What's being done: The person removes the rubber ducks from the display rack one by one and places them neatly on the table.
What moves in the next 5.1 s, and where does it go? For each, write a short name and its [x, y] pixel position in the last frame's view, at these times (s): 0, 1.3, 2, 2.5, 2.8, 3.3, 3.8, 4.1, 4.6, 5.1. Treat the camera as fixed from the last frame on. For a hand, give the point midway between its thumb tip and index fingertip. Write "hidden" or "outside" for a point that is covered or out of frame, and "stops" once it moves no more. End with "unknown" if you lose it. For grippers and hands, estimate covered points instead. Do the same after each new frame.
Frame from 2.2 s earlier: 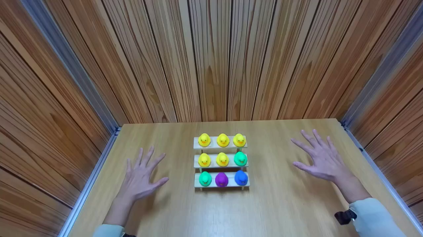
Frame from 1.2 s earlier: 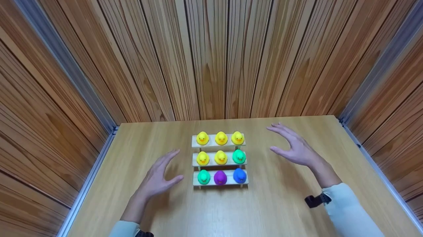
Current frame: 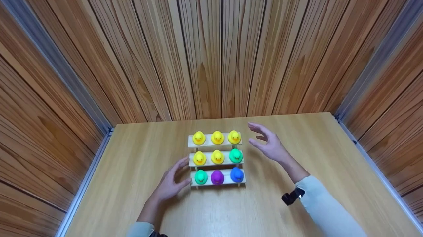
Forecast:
yellow rubber duck: [234, 137] [234, 137] [235, 136] [246, 134] [253, 133] [256, 135] [258, 141] [259, 145] [259, 149] [259, 150]
right hand: [252, 132] [237, 137] [238, 135] [250, 133] [257, 132] [261, 134] [262, 140] [263, 143] [264, 148] [264, 150]

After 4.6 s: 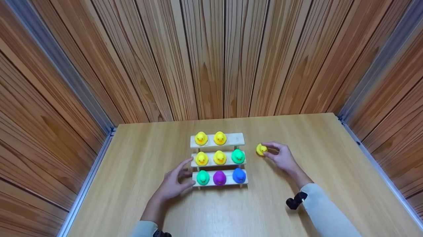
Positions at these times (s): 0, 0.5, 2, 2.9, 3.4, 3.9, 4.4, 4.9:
right hand: [266, 148] [266, 150] [260, 137] [236, 135] [225, 136] [222, 138] stops

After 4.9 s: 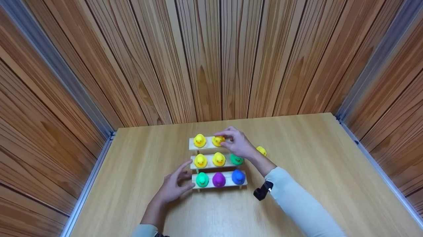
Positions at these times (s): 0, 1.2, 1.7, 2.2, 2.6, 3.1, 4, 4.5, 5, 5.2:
yellow rubber duck: [218, 141] [225, 136] [240, 134] [259, 137] [269, 138] [274, 145] [273, 152] stops
right hand: [220, 140] [229, 135] [244, 133] [262, 136] [273, 137] [277, 144] [277, 151] [276, 152] [278, 148] [279, 145]

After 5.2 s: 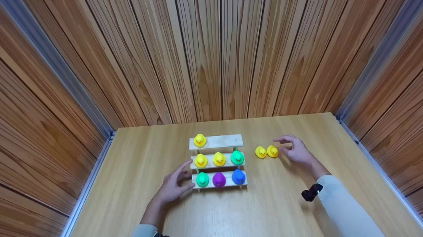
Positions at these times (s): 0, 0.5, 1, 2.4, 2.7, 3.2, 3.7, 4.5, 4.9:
right hand: [279, 145] [270, 142] [252, 134] [206, 135] [201, 136] [198, 138] [199, 139] [200, 138] [206, 137]

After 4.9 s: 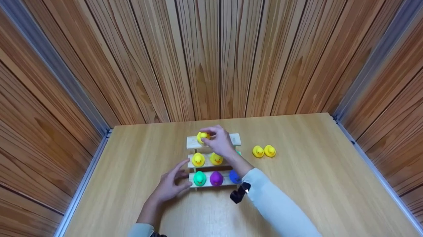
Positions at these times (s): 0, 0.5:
yellow rubber duck: [203, 138] [214, 134]
right hand: [204, 136] [216, 132]

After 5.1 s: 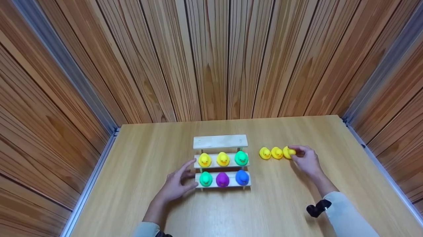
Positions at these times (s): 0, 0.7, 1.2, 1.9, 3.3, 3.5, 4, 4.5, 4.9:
right hand: [292, 152] [292, 152] [295, 147] [283, 149] [246, 155] [243, 156] stops

